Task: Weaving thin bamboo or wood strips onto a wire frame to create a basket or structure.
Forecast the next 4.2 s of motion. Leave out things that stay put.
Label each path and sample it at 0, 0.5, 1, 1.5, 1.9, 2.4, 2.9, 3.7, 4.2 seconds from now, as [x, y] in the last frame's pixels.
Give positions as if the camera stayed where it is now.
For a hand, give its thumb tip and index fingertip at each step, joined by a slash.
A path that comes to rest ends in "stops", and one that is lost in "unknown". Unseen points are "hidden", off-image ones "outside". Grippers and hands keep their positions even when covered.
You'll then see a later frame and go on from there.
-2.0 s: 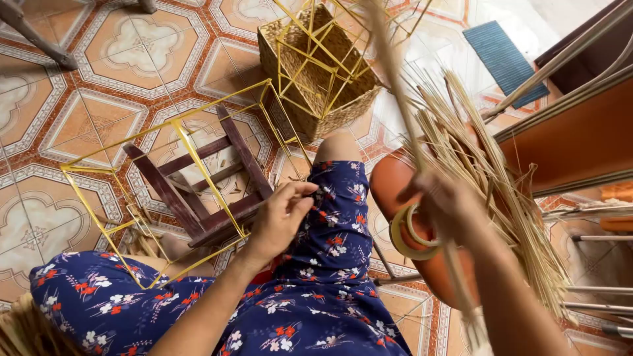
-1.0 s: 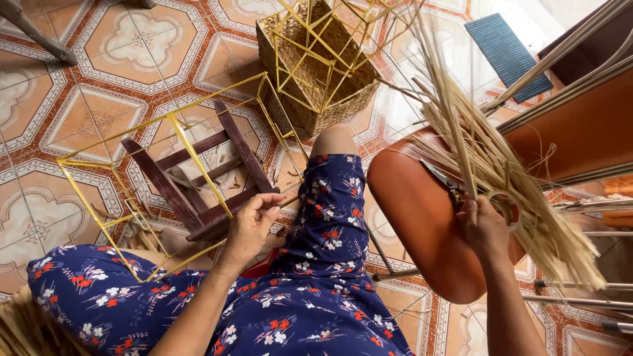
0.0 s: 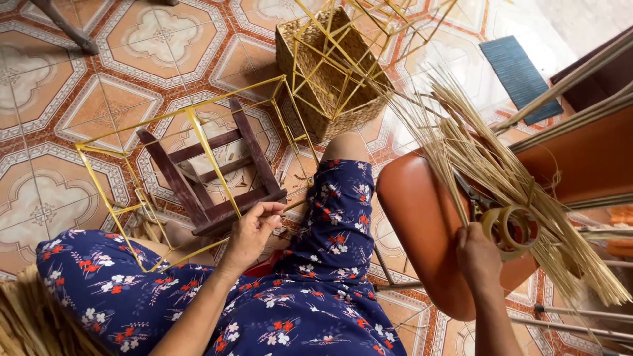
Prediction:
bundle of thin bamboo sticks: [438, 163] [409, 160] hidden hidden hidden [358, 160] stops
yellow rectangular wire frame: [198, 166] [198, 166] [198, 166] [196, 178] [221, 164] [212, 170] [194, 167] stops
flat dried water hyacinth strip: hidden hidden hidden hidden outside outside [189, 169] [197, 175] [205, 185]
left hand: [278, 215]/[281, 206] [235, 225]/[237, 215] outside outside outside outside/[13, 292] [172, 199]/[194, 189] [190, 191]/[171, 184] [201, 195]/[192, 193]
right hand: [462, 226]/[467, 231] [449, 226]/[460, 212] unknown

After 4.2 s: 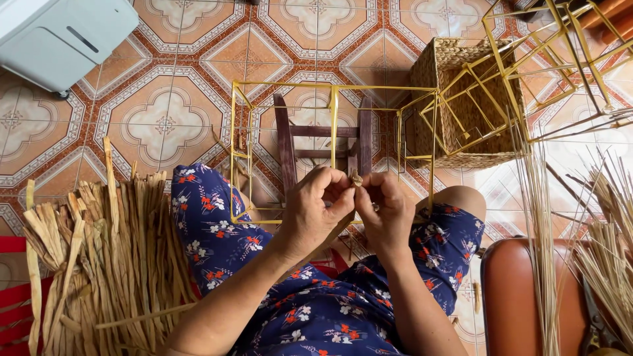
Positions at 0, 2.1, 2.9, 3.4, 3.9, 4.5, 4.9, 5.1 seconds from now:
flat dried water hyacinth strip: [355, 182] hidden hidden [497, 317] [480, 307] [468, 307] [432, 309] [422, 307]

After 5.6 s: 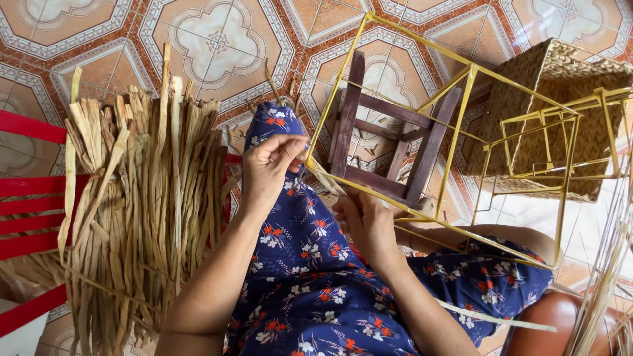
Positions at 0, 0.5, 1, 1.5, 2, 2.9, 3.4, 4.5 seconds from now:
yellow rectangular wire frame: [442, 140] [444, 141] [447, 139] [443, 139] [450, 138] [451, 135] [467, 135] [465, 136]
flat dried water hyacinth strip: [440, 305] [325, 218] [385, 181] [370, 102] [428, 119] [405, 83] [355, 81] [352, 84]
left hand: [299, 144]/[304, 140] [295, 175]/[306, 173] [313, 172]/[315, 165] [316, 160]/[308, 154] [312, 171]/[321, 159] [324, 148]/[324, 143] [318, 134]/[316, 147] [317, 139]/[318, 143]
right hand: [344, 201]/[344, 195] [329, 228]/[324, 226] [377, 137]/[353, 136] [471, 123]/[452, 121] [324, 174]/[325, 163] [425, 169]/[416, 155] [375, 184]/[381, 177] outside

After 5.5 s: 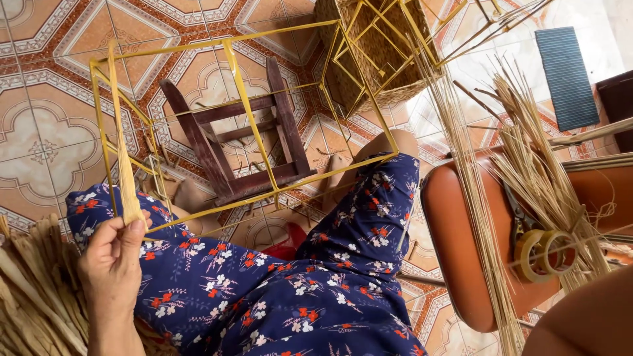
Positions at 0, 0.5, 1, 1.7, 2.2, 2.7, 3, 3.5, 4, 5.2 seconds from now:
yellow rectangular wire frame: [245, 121] [250, 122] [228, 130] [222, 129] [219, 133] [218, 137] [219, 133] [215, 136] [221, 137] [214, 140]
flat dried water hyacinth strip: [122, 148] [128, 151] [131, 165] [117, 180] [119, 185] [118, 189] [116, 186] [111, 190] [124, 187] [174, 221]
thin bamboo stick: hidden hidden [237, 136] [143, 207] [140, 208] [135, 208] [132, 204] [125, 213] [148, 204] [147, 237]
left hand: [138, 223]/[139, 218] [137, 229]/[128, 218] [150, 228]/[152, 227] [146, 226]/[147, 225] [147, 227]/[148, 228] [147, 227]/[146, 227] [145, 229]/[142, 229] [142, 233]/[90, 199] [146, 228]/[153, 212] [176, 256]/[162, 243]

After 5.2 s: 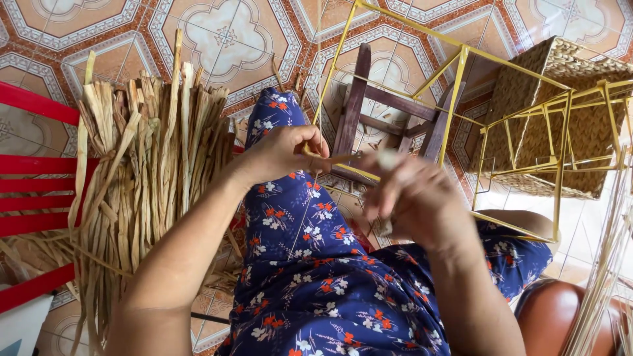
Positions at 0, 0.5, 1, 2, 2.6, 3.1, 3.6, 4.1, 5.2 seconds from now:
yellow rectangular wire frame: [443, 121] [442, 122] [445, 118] [448, 118] [450, 119] [445, 115] [443, 118] [458, 122] [458, 122]
flat dried water hyacinth strip: [371, 158] [405, 99] [371, 183] [399, 99] [405, 99] [400, 99] [396, 97] [405, 98] [405, 98]
thin bamboo stick: [321, 148] [328, 129] [324, 117] [370, 103] [372, 101] [368, 102] [359, 106] [486, 80] [486, 80]
thin bamboo stick: hidden hidden hidden hidden outside outside outside outside [426, 161]
left hand: [328, 180]/[325, 162] [332, 153]/[321, 155] [331, 145]/[326, 139] [346, 137]/[333, 143] [345, 140]/[332, 144] [340, 139]/[332, 139] [339, 134]/[339, 112] [350, 134]/[357, 116] [334, 126]/[345, 121]
right hand: [407, 168]/[385, 182] [335, 173]/[354, 136] [393, 190]/[368, 201] [571, 343]/[582, 352] outside outside outside outside [542, 185]/[537, 185]

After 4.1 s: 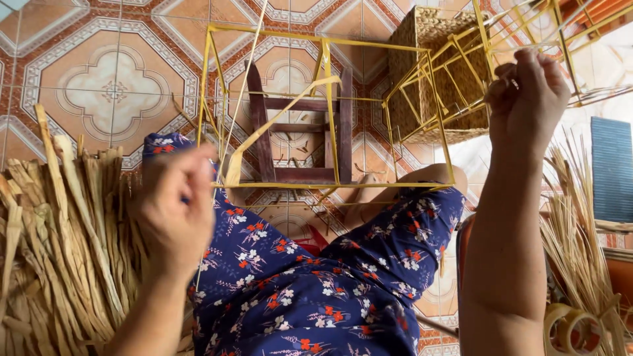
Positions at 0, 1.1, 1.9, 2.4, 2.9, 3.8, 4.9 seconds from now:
thin bamboo stick: [485, 89] [308, 158] [284, 180] [401, 209] hidden hidden hidden
thin bamboo stick: hidden hidden hidden hidden hidden [559, 283] [551, 203]
left hand: [215, 167]/[212, 149] [191, 167]/[196, 160] [376, 193]/[388, 184] [374, 205]/[397, 181] [291, 160]/[300, 155] [237, 162]/[241, 158] [243, 162]/[247, 145]
right hand: [528, 56]/[523, 62] [407, 140]/[404, 141] [434, 191]/[431, 188] [569, 232]/[560, 232] unknown

